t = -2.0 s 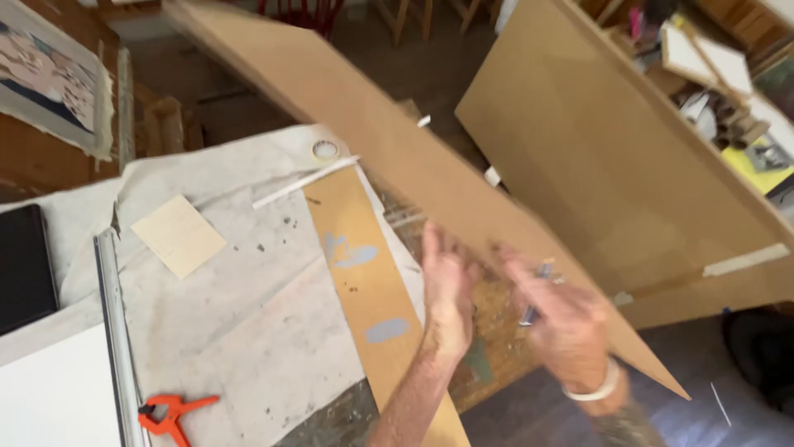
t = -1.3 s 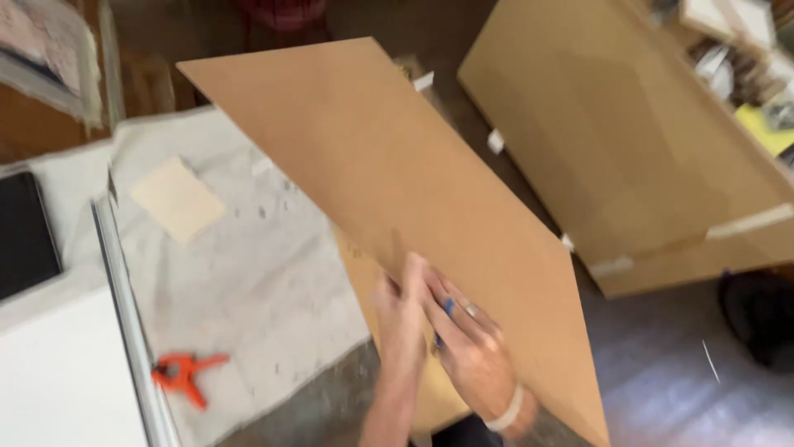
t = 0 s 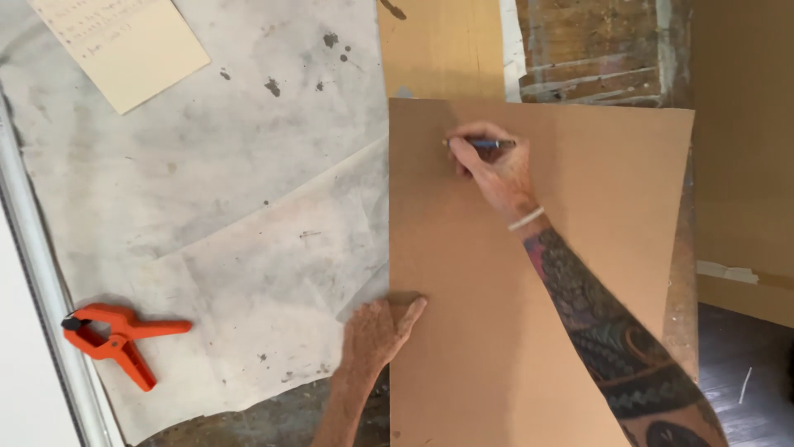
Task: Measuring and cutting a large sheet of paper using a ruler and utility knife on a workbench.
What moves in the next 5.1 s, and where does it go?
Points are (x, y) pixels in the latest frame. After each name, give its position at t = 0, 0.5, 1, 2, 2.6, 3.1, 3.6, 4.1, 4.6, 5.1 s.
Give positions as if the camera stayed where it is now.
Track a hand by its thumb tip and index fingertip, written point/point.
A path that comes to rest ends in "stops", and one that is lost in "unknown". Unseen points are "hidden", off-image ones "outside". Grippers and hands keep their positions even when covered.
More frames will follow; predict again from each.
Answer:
brown cardboard sheet: (527, 286) (533, 245) stops
blue pen: (484, 144) (429, 106) (421, 115) (418, 115) (419, 114) (422, 113) (428, 112) stops
left hand: (424, 313)/(387, 320) (418, 195)/(401, 145) stops
right hand: (450, 142)/(451, 138) (404, 106)/(403, 97) (396, 115)/(399, 104) (395, 113)/(398, 104) (401, 112)/(400, 106) (404, 112)/(402, 107) (408, 110)/(406, 105) stops

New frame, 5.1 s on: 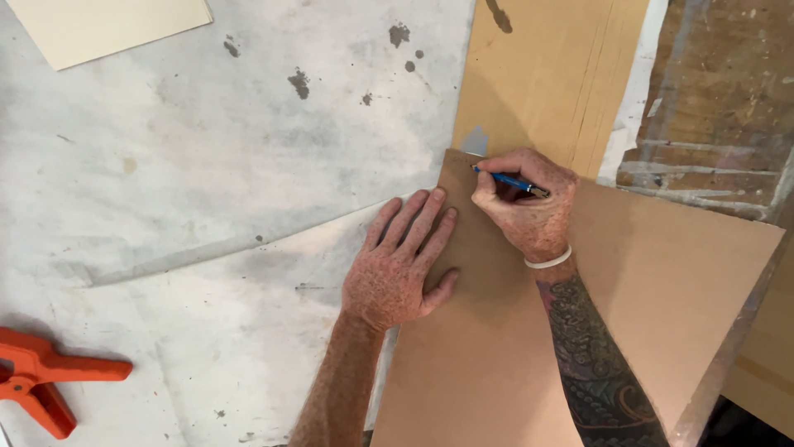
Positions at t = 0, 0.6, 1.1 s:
blue pen: (511, 181) (516, 179) (619, 255)
right hand: (482, 170)/(483, 164) (488, 168)/(487, 163) (602, 225)/(589, 206)

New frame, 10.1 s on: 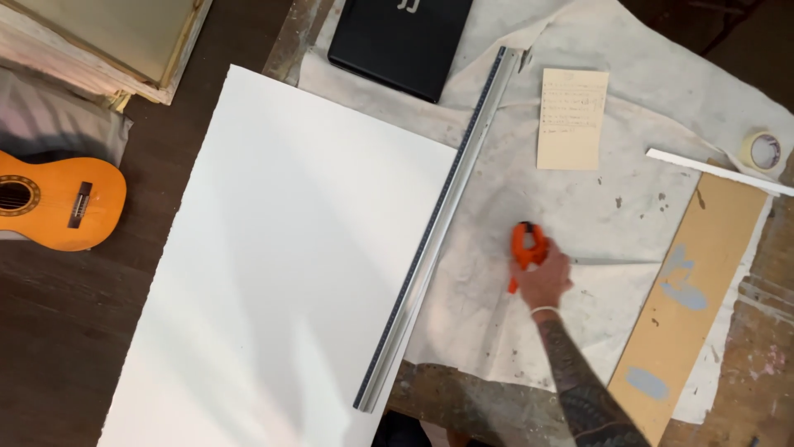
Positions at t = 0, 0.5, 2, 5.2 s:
orange spring clamp: (528, 252) (589, 209) stops
long metal ruler: (437, 230) (437, 230) (515, 235) outside
large white paper sheet: (273, 273) (273, 273) (296, 281) (612, 385)
right hand: (511, 266)/(547, 242) (443, 288)/(455, 268) (492, 299)/(476, 302) outside

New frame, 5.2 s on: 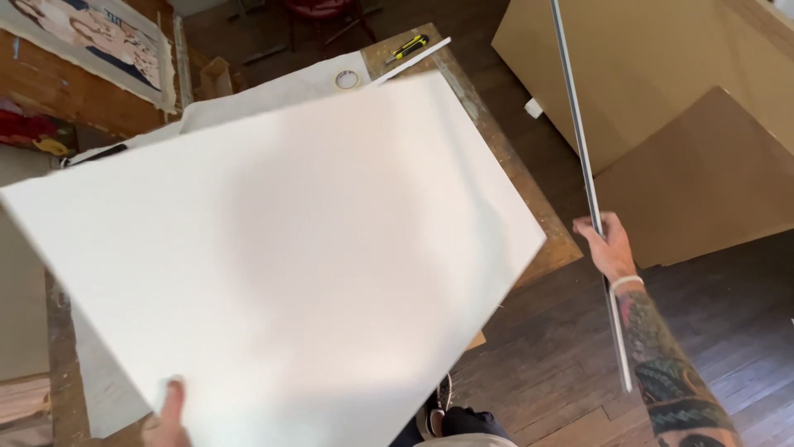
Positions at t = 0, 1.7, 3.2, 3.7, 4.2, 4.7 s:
long metal ruler: (588, 186) (205, 201) (282, 309) (226, 282) (160, 184) (325, 295)
large white paper sheet: (292, 255) (354, 287) (333, 268) stops
left hand: (178, 380)/(173, 419) (244, 367)/(246, 373) (246, 326)/(254, 322) (234, 298)/(238, 287) (249, 259)/(217, 230) (324, 313)/(325, 282)
right hand: (579, 225)/(583, 223) (264, 191)/(262, 184) (345, 301)/(339, 286) (320, 306)/(319, 277) (288, 313)/(294, 298) (395, 334)/(394, 326)

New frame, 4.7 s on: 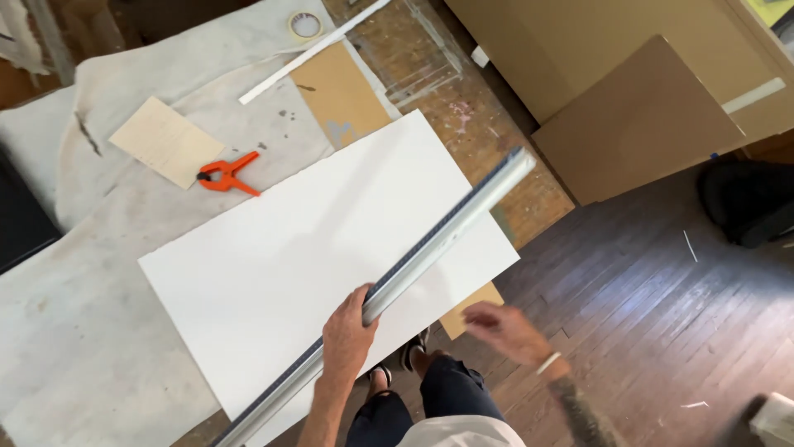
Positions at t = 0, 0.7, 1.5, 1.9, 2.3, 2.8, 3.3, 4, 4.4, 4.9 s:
blue pen: (510, 165) (512, 161) hidden hidden hidden hidden hidden hidden hidden (443, 320)
long metal ruler: (375, 300) (381, 309) (396, 283) (376, 288) (375, 294) (370, 305) (383, 336) (381, 356) (390, 341) (390, 344)
left hand: (378, 320)/(373, 287) (396, 308)/(397, 291) (321, 349)/(290, 348) (273, 378)/(235, 387) (269, 384)/(237, 388) (254, 391)/(236, 399) (264, 440)/(239, 446) outside (276, 441)/outside (263, 445)/outside
right hand: (466, 329)/(458, 319) (508, 170)/(515, 161) (465, 238)/(461, 224) (418, 278)/(411, 262) (421, 279)/(417, 262) (412, 296)/(409, 281) (424, 323)/(413, 309) (437, 328)/(423, 312) (433, 321)/(418, 310) (436, 321)/(419, 312)

